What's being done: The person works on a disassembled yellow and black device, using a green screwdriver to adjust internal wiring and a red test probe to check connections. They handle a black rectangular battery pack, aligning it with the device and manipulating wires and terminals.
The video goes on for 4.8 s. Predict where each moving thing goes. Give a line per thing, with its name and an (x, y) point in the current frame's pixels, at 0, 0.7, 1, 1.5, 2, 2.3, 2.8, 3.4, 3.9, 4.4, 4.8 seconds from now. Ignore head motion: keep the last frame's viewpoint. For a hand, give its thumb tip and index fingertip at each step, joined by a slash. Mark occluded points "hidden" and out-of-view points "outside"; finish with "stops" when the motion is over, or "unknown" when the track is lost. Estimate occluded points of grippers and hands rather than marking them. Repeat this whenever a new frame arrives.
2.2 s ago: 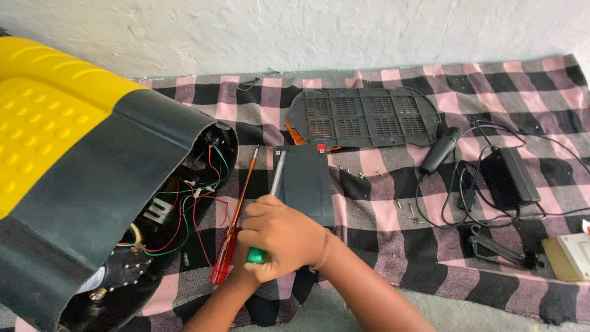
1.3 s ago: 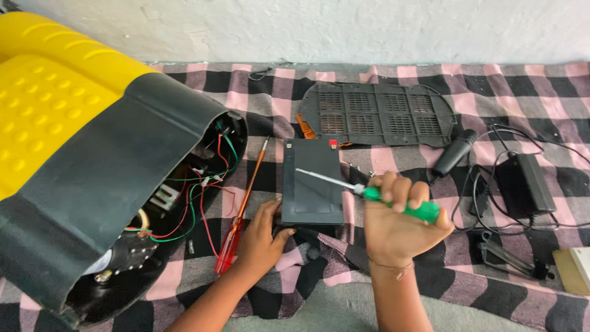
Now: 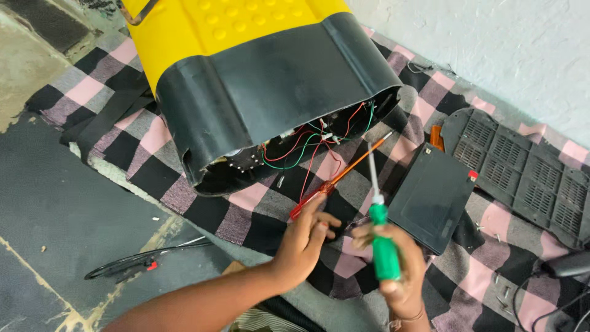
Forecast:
green-handled screwdriver: (379, 212) (376, 150) (369, 148) (370, 146) (372, 145) (370, 149) (369, 153) (364, 156) (363, 160) (359, 153) (354, 145)
left hand: (327, 220)/(327, 191) (344, 251)/(350, 245) (342, 253)/(350, 247) (343, 249)/(347, 246) stops
right hand: (373, 277)/(369, 224) (369, 206)/(367, 166) (367, 202)/(361, 162) (366, 202)/(361, 162) (365, 202)/(361, 161) (362, 207)/(360, 167) (363, 205)/(359, 167) (363, 206)/(357, 166) (361, 217)/(357, 178) (358, 210)/(350, 173) (353, 195)/(346, 157)

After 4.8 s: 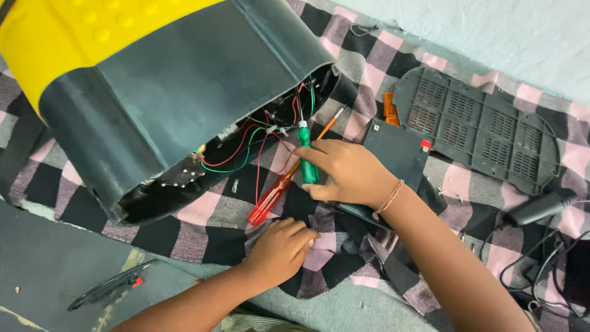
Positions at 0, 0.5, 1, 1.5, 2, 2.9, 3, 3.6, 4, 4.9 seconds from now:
green-handled screwdriver: (304, 136) (306, 126) (304, 129) (306, 130) (305, 132) (306, 134) (307, 133) (305, 139) (296, 153) (300, 159)
right hand: (310, 191)/(298, 150) (311, 181)/(302, 140) (310, 184)/(296, 142) (312, 185)/(297, 143) (313, 186)/(300, 147) (311, 187)/(301, 149) (309, 187)/(300, 147) (305, 196)/(300, 157) (306, 209)/(296, 169) (313, 213)/(301, 177)

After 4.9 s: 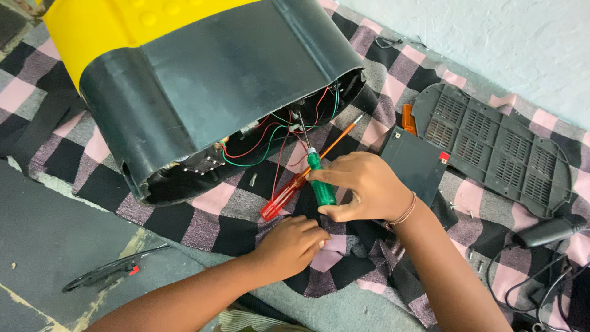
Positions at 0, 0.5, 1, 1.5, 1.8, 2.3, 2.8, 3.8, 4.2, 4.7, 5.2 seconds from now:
green-handled screwdriver: (313, 160) (312, 163) (312, 166) (311, 168) (337, 151) (485, 218) (479, 260) (431, 233) (432, 237) (451, 243) (460, 247)
red-handled tester screwdriver with orange shaft: (306, 172) (306, 172) (306, 172) (306, 172) (306, 172) (305, 172) (311, 171) (322, 167) (369, 200) (376, 178) (326, 189)
left hand: (320, 247)/(323, 243) (319, 246)/(322, 244) (319, 246)/(325, 242) (322, 247)/(326, 239) (320, 247)/(323, 244) (293, 207)/(297, 193) (286, 211)/(297, 186) (289, 208)/(292, 179) (301, 233)/(314, 207) (296, 252)/(307, 222) (290, 229)/(292, 200)
right hand: (324, 214)/(314, 178) (324, 218)/(312, 181) (320, 221)/(311, 183) (313, 226)/(309, 183) (350, 172)/(343, 150) (562, 302)/(525, 254) (413, 283)/(429, 275) (414, 256)/(437, 236) (417, 262)/(440, 240) (433, 265)/(460, 262) (451, 274)/(468, 260)

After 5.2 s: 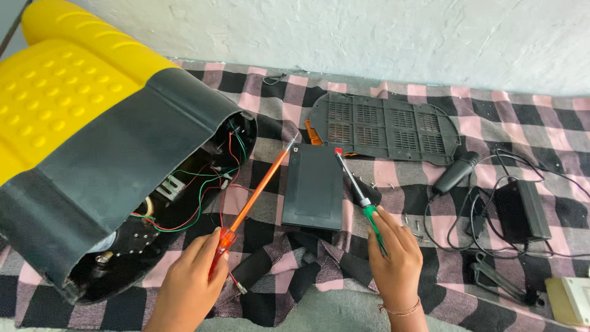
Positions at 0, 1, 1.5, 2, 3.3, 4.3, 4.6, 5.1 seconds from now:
red-handled tester screwdriver with orange shaft: (247, 207) (245, 211) (244, 211) (244, 217) (230, 186) (248, 195) (245, 189) (230, 189)
left hand: (225, 256)/(218, 229) (224, 263)/(219, 231) (222, 263)/(218, 230) (231, 250)/(231, 234) (201, 243)/(218, 221) (202, 252)/(230, 227) (202, 245)/(224, 220) (201, 247)/(219, 216)

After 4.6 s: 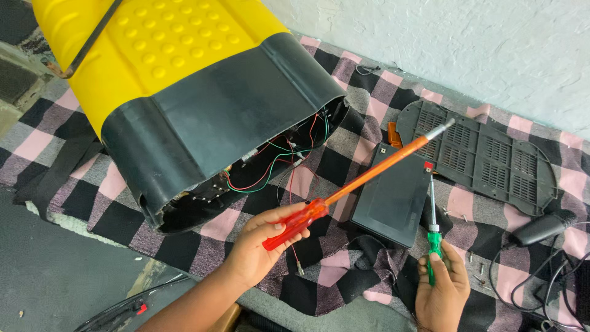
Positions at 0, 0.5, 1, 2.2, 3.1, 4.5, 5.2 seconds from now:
green-handled screwdriver: (433, 230) (433, 233) (437, 234) (509, 206) (512, 213) (437, 187) (460, 197)
red-handled tester screwdriver with orange shaft: (350, 187) (329, 181) (328, 181) (309, 197) (311, 175) (311, 190) (306, 190)
left hand: (278, 224)/(301, 206) (274, 224)/(295, 201) (273, 219)/(294, 200) (272, 207)/(290, 206) (252, 213)/(263, 205) (288, 218)/(293, 213) (279, 211)/(288, 205)
right hand: (435, 258)/(441, 244) (435, 260)/(441, 246) (428, 261)/(445, 245) (556, 220)/outside (550, 233)/outside (455, 208)/(507, 204) (492, 219)/(542, 225)

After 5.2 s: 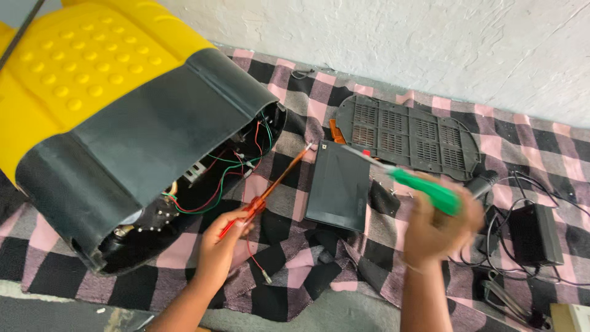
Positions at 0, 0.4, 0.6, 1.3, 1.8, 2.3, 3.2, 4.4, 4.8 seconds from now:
green-handled screwdriver: (399, 175) (439, 233) (421, 227) (422, 233) (422, 230) (434, 239) (450, 253) stops
red-handled tester screwdriver with orange shaft: (265, 196) (269, 183) (286, 183) (343, 228) (274, 186) (300, 186) (293, 188) stops
pink and black checkered cloth: (294, 214) (294, 214) (294, 214) (294, 214) (294, 214) (294, 214) (294, 214) (293, 243) (310, 238)
left hand: (240, 221)/(248, 213) (205, 220)/(223, 215) (209, 233)/(221, 211) (251, 246)/(274, 229) (254, 220)/(257, 208) (289, 227)/(292, 206) (323, 291)/(316, 237) (192, 299)/(207, 283) (212, 317)/(214, 304)
right hand: (427, 190)/(465, 187) (448, 254)/(462, 257) (437, 254)/(443, 251) (383, 246)/(388, 220) (402, 251)/(422, 228) (435, 257)/(445, 241) (423, 273)/(439, 256) (340, 330)/(331, 317) outside

